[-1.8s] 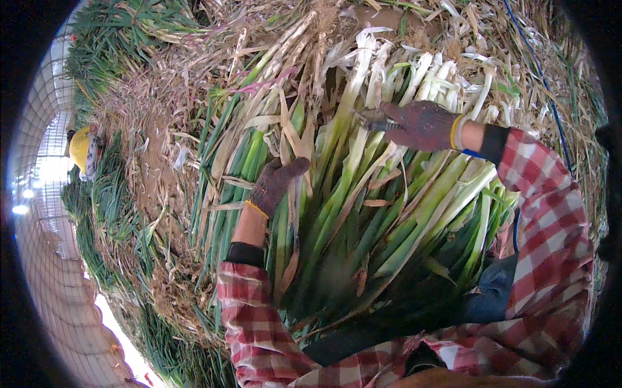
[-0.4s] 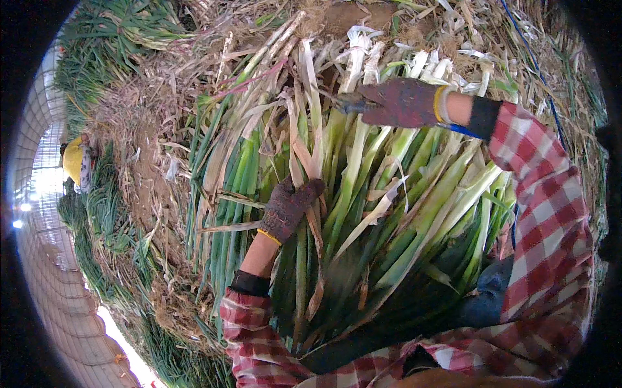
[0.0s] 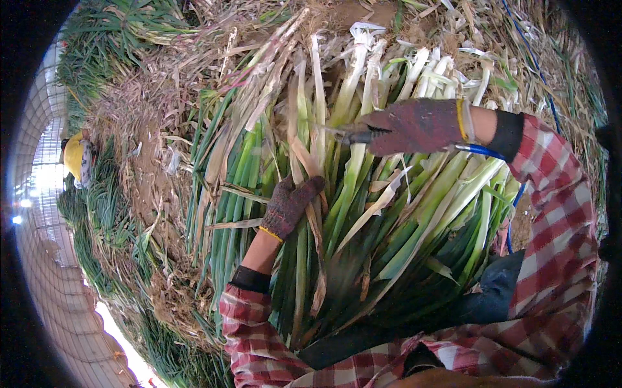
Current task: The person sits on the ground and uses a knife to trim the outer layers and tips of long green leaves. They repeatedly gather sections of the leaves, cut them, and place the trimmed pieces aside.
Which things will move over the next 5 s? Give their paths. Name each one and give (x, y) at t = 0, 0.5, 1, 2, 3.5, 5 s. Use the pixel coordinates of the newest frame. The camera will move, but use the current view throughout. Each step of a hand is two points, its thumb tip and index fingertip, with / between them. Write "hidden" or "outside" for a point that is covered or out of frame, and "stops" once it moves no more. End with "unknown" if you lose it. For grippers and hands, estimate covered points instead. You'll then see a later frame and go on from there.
metal trimming tool with blue hose: (356, 135) (327, 81) (348, 79) (379, 129) (342, 122) (356, 119)
bunch of green onions with dry leaves: (307, 167) (306, 171) (327, 178) (380, 191) stops
bunch of long green onions: hidden hidden hidden (249, 136) (293, 162) (261, 144)
left hand: (321, 182)/(318, 186) (316, 188)/(318, 185) (336, 196)/(323, 194) (263, 153)/(227, 134) (276, 173)/(284, 165) (266, 157)/(244, 154)
right hand: (379, 151)/(376, 133) (334, 95)/(344, 87) (353, 90)/(365, 82) (401, 144)/(392, 112) (353, 139)/(346, 118) (369, 132)/(363, 101)

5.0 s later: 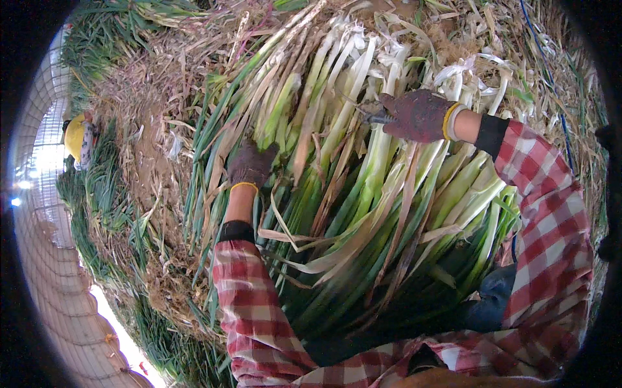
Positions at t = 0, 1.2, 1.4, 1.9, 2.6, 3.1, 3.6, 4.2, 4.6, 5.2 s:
metal trimming tool with blue hose: (375, 114) (338, 60) (349, 77) (336, 173) (323, 64) (326, 66) (325, 70) (371, 102) (396, 129) (379, 132)
bunch of long green onions: (272, 131) (293, 143) (296, 141) (284, 153) (287, 152) (290, 150) (298, 155) (424, 206) (433, 214) (433, 214)
bunch of thick green onions: hidden hidden hidden hidden hidden hidden hidden (284, 143) (284, 143) (297, 137)
left hand: (276, 145)/(253, 140) (297, 162)/(284, 157) (281, 159)/(279, 153) (299, 166)/(289, 159) (293, 170)/(296, 164) (282, 170)/(289, 163) (314, 171)/(311, 163) (429, 244)/(423, 203) (355, 146)/(338, 132) (305, 158)/(280, 133)
right hand: (389, 130)/(384, 96) (340, 71)/(352, 63) (354, 91)/(360, 77) (367, 189)/(355, 154) (326, 80)/(340, 69) (329, 80)/(339, 67) (342, 81)/(344, 65) (393, 119)/(381, 82) (402, 148)/(398, 111) (395, 148)/(397, 119)

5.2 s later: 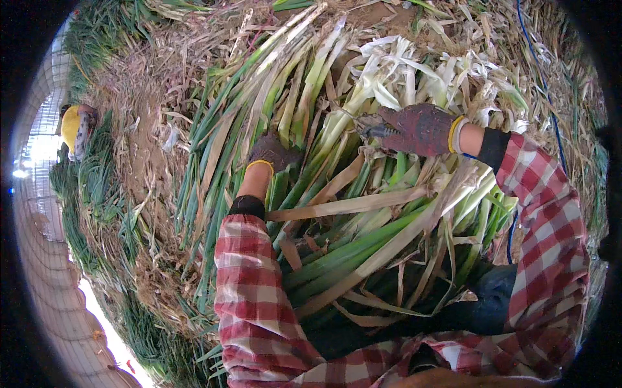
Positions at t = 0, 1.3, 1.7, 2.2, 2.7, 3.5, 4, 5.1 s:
metal trimming tool with blue hose: (374, 127) (357, 75) (356, 47) (356, 145) (347, 105) (342, 73) (396, 110) (378, 86)
bunch of thick green onions: (294, 131) (300, 139) (305, 144) (310, 147) (305, 150) (318, 158) (352, 152) (345, 154)
left hand: (300, 153)/(277, 128) (302, 164)/(294, 150) (310, 163)/(296, 153) (314, 168)/(304, 154) (307, 170)/(295, 156) (318, 182)/(314, 165) (339, 172)/(326, 159) (308, 143)/(291, 127)
right hand: (390, 143)/(392, 116) (361, 94)/(370, 82) (353, 61)/(369, 59) (378, 161)/(378, 140) (355, 124)/(363, 111) (345, 85)/(352, 75) (410, 129)/(412, 108) (381, 102)/(390, 95)

